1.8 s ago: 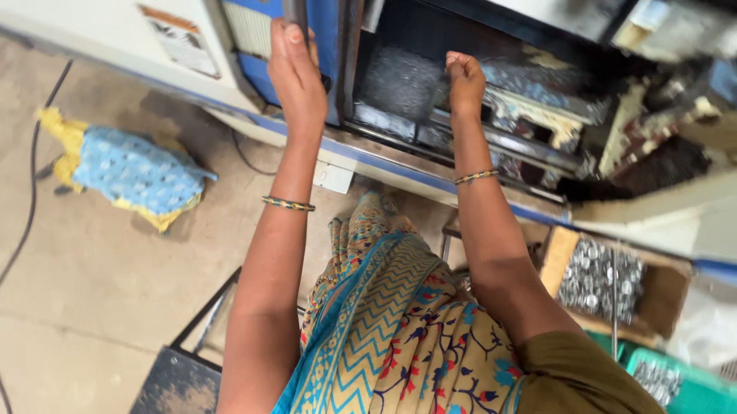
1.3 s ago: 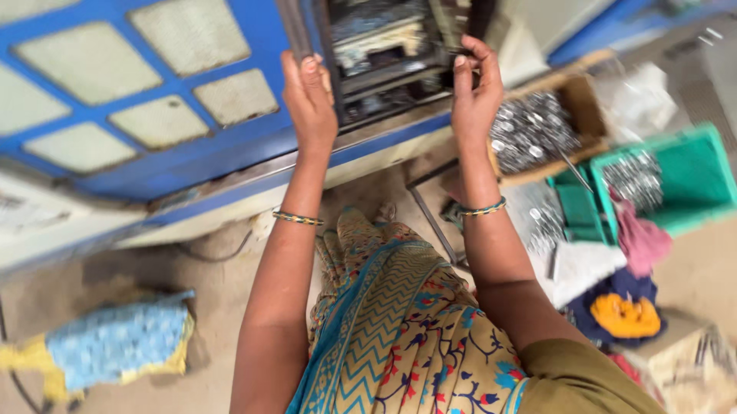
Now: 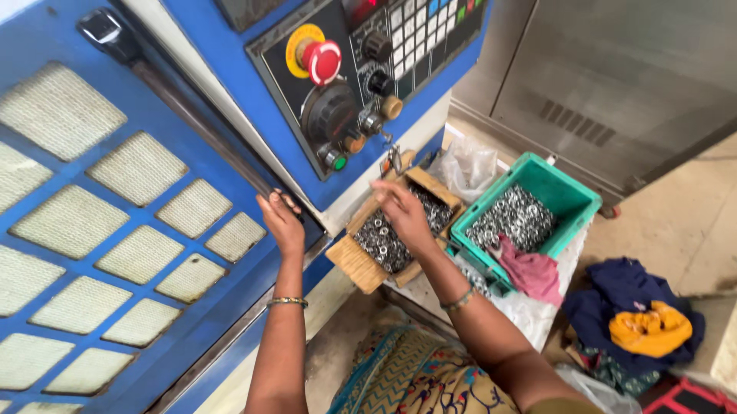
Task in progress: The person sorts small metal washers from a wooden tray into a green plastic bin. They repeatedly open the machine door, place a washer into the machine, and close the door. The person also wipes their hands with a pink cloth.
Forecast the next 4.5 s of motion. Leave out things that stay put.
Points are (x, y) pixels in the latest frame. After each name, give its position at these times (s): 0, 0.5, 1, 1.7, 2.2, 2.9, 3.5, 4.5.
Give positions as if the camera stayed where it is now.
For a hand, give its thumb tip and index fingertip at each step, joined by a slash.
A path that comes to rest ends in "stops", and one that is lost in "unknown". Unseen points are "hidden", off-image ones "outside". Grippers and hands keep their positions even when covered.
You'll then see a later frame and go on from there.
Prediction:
blue sliding machine door: (109, 236) (217, 166) stops
left hand: (273, 193)/(280, 191) (303, 224)/(268, 218) (386, 241)/(390, 230) (391, 238)/(387, 234) (380, 224)/(382, 228) (374, 220)/(386, 226) (373, 220)/(379, 226) (387, 221)/(390, 227)
right hand: (381, 198)/(375, 185) (406, 215)/(400, 214) (393, 212)/(386, 212) (400, 211)/(391, 212) (382, 232)/(379, 220) (381, 232)/(382, 221) (376, 231)/(379, 231) (378, 232)/(384, 228)

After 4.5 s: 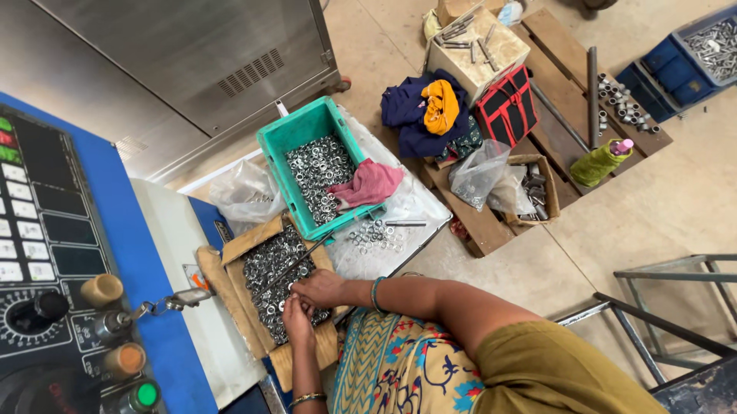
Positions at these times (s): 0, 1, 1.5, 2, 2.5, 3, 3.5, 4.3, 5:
pink cloth: (368, 184) (368, 184) (368, 184) (368, 184) (368, 184) (368, 184) (368, 184) (327, 187) (276, 267)
small handful of metal washers: (297, 294) (297, 287) (298, 284) (293, 286) (290, 283) (297, 268) (348, 230) hidden hidden
left hand: (291, 287)/(299, 285) (293, 287)/(297, 285) (296, 285)/(299, 282) (291, 282)/(294, 279) (288, 282)/(290, 280) (290, 277)/(295, 274) (296, 276)/(301, 273) (289, 284)/(294, 281) (261, 278)/(276, 256)
right hand: (299, 302)/(298, 292) (302, 298)/(303, 286) (306, 295)/(305, 285) (296, 289)/(295, 280) (291, 286)/(287, 275) (300, 263)/(296, 260) (354, 227)/(348, 224) (330, 184)/(336, 182) (255, 257)/(243, 253)

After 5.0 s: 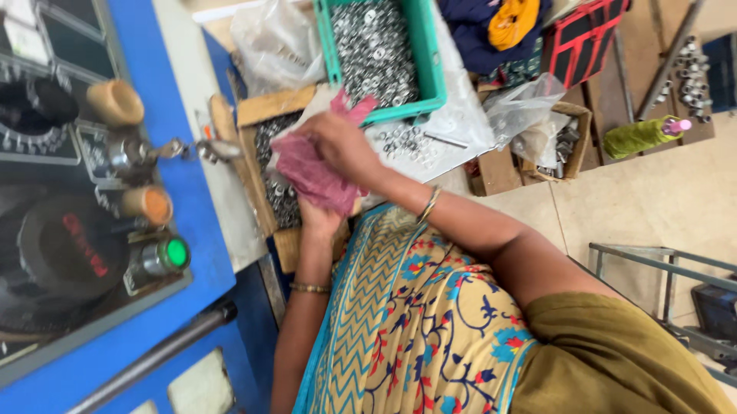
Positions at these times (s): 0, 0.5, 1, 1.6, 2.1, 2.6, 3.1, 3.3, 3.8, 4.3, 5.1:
pink cloth: (319, 161) (319, 152) (313, 160) (300, 145) (357, 147) (348, 150) (366, 175) (362, 175) (304, 173) (304, 152) (349, 132)
left hand: (299, 170)/(317, 149) (308, 160)/(319, 151) (326, 160)/(320, 151) (292, 151)/(296, 135) (306, 153)/(323, 125) (319, 149)/(327, 131) (370, 160)/(379, 149) (360, 165)/(369, 152) (296, 168)/(299, 151) (324, 167)/(318, 153) (330, 182)/(320, 169)
right hand: (312, 142)/(299, 133) (308, 171)/(297, 170) (315, 175)/(300, 168) (316, 155)/(301, 143) (299, 191)/(276, 141) (312, 181)/(278, 136) (375, 76)/(315, 59) (351, 87)/(297, 75) (293, 186)/(275, 162) (309, 168)/(307, 145) (373, 79)/(369, 96)

